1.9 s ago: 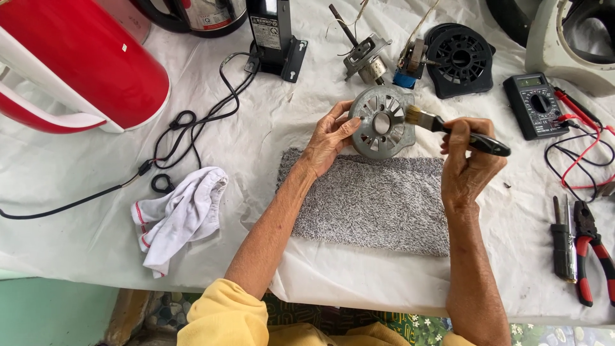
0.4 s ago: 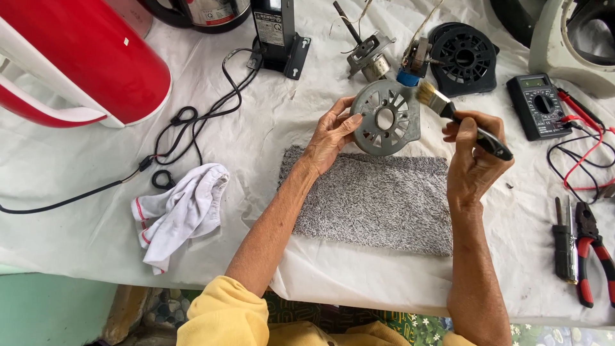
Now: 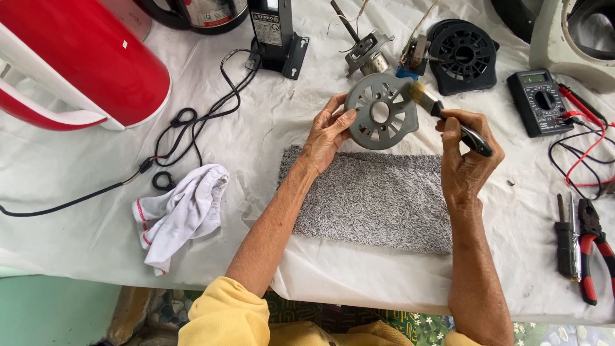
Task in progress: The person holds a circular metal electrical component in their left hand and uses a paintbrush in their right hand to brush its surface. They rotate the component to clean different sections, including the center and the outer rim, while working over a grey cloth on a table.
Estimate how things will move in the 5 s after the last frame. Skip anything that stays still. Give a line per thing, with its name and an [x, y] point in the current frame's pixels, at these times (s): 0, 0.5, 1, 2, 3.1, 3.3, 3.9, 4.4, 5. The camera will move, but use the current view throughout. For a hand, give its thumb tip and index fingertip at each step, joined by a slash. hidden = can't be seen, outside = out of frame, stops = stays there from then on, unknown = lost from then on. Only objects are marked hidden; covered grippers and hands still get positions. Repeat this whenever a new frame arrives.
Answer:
round grey metal motor cover: [381, 112] [379, 106] [390, 109] [394, 114] [370, 115] [369, 113] [381, 117] [384, 123] [386, 122]
black-handled paintbrush: [447, 117] [473, 109] [461, 126] [445, 111] [400, 131] [399, 129] [431, 120] [438, 123] [421, 127]
left hand: [354, 113]/[356, 96] [348, 111]/[350, 93] [350, 112]/[358, 92] [345, 101]/[359, 96] [337, 108]/[341, 93] [338, 111]/[342, 95] [352, 122]/[355, 91] [360, 124]/[364, 95] [367, 127]/[367, 92]
right hand: [454, 116]/[446, 115] [484, 114]/[473, 109] [445, 112]/[439, 111] [434, 125]/[432, 121] [391, 145]/[388, 135] [394, 142]/[392, 133] [425, 119]/[427, 114] [441, 116]/[437, 113] [423, 122]/[424, 119]

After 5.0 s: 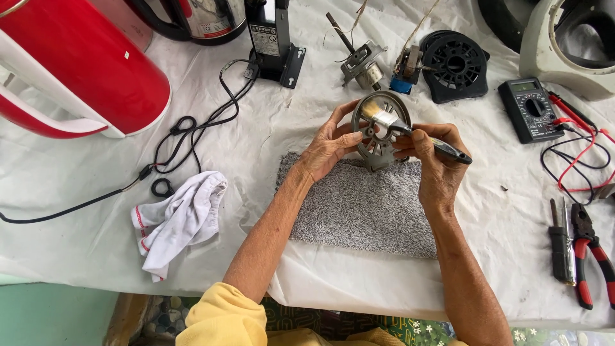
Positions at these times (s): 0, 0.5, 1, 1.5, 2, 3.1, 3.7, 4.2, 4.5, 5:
black-handled paintbrush: [414, 135] [420, 134] [431, 132] [419, 133] [425, 126] [432, 129] [440, 127] [444, 126] [450, 123] [555, 194]
left hand: [362, 135]/[362, 101] [362, 137]/[362, 104] [363, 136]/[364, 104] [361, 136]/[363, 104] [356, 131]/[360, 104] [350, 123]/[356, 102] [347, 121]/[352, 100] [347, 120]/[354, 101] [348, 120]/[354, 100] [356, 126]/[359, 107]
right hand: [415, 130]/[417, 126] [408, 133]/[420, 127] [430, 129]/[433, 127] [415, 131]/[415, 127] [419, 128]/[423, 121] [426, 127]/[426, 123] [439, 122]/[435, 122] [443, 120]/[438, 119] [449, 118]/[445, 117] [569, 201]/[559, 194]

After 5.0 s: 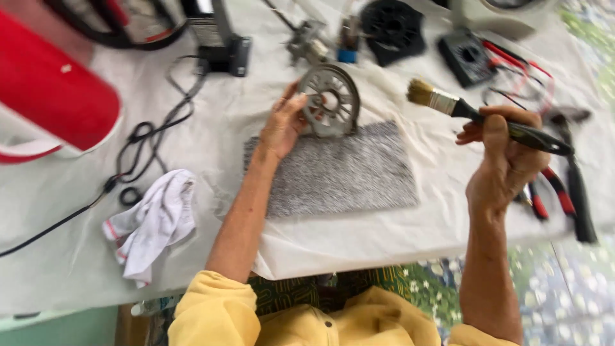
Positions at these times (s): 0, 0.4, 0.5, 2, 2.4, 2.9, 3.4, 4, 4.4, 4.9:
round grey metal motor cover: [329, 101] [557, 282] [585, 318] [328, 105] [324, 104] [323, 105] [323, 103] [322, 103] [323, 102] [324, 98]
black-handled paintbrush: [482, 116] hidden hidden [388, 68] [384, 80] [379, 84] [376, 87] [378, 92] [381, 93] [368, 85]
left hand: [308, 98]/[309, 81] [536, 267]/[551, 234] [564, 312]/[589, 280] [301, 106]/[305, 85] [297, 104]/[301, 87] [297, 104]/[300, 86] [298, 104]/[300, 86] [298, 102]/[299, 85] stops

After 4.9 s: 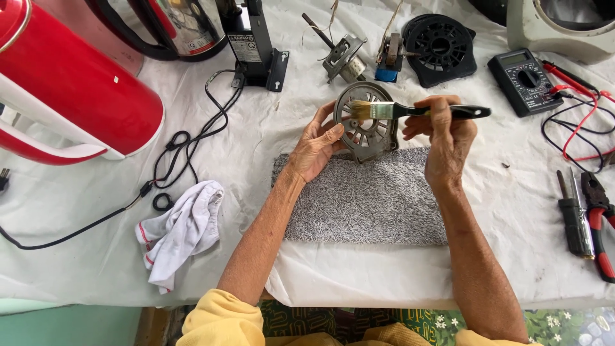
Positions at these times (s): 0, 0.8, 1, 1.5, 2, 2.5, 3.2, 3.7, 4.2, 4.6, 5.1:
black-handled paintbrush: [417, 111] [411, 109] [402, 116] [403, 116] [403, 116] [403, 117] [410, 126] [409, 128] [415, 127] [418, 127] [420, 127]
right hand: [442, 100]/[419, 105] [434, 104]/[415, 104] [426, 106]/[408, 109] [425, 107]/[407, 109] [424, 108]/[407, 110] [423, 108]/[404, 112] [426, 106]/[407, 119] [425, 107]/[407, 121] [430, 107]/[413, 122] [429, 106]/[413, 122] [434, 104]/[417, 121]

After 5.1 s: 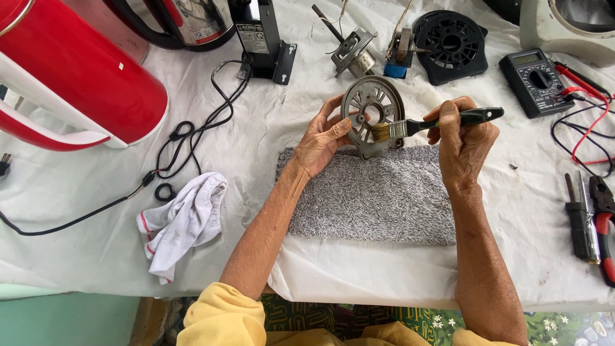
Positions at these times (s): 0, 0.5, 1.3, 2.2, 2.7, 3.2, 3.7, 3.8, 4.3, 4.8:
right hand: [446, 101]/[427, 118] [447, 101]/[427, 120] [449, 100]/[429, 119] [461, 100]/[440, 118] [448, 101]/[430, 120] [449, 101]/[430, 120] [448, 100]/[429, 120] [448, 101]/[429, 120] [445, 102]/[428, 120] [441, 102]/[425, 119]

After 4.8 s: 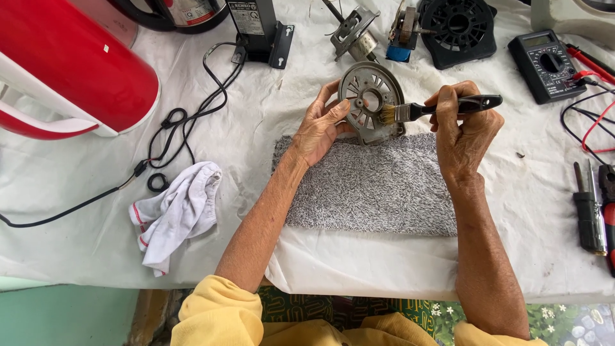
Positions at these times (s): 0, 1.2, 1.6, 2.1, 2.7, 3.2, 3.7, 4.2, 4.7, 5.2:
black-handled paintbrush: [435, 109] [432, 110] [431, 110] [428, 112] [427, 112] stops
right hand: [448, 86]/[430, 105] [443, 89]/[428, 106] [440, 90]/[426, 106] [434, 93]/[423, 106] [431, 93]/[423, 106] [429, 94]/[421, 109] stops

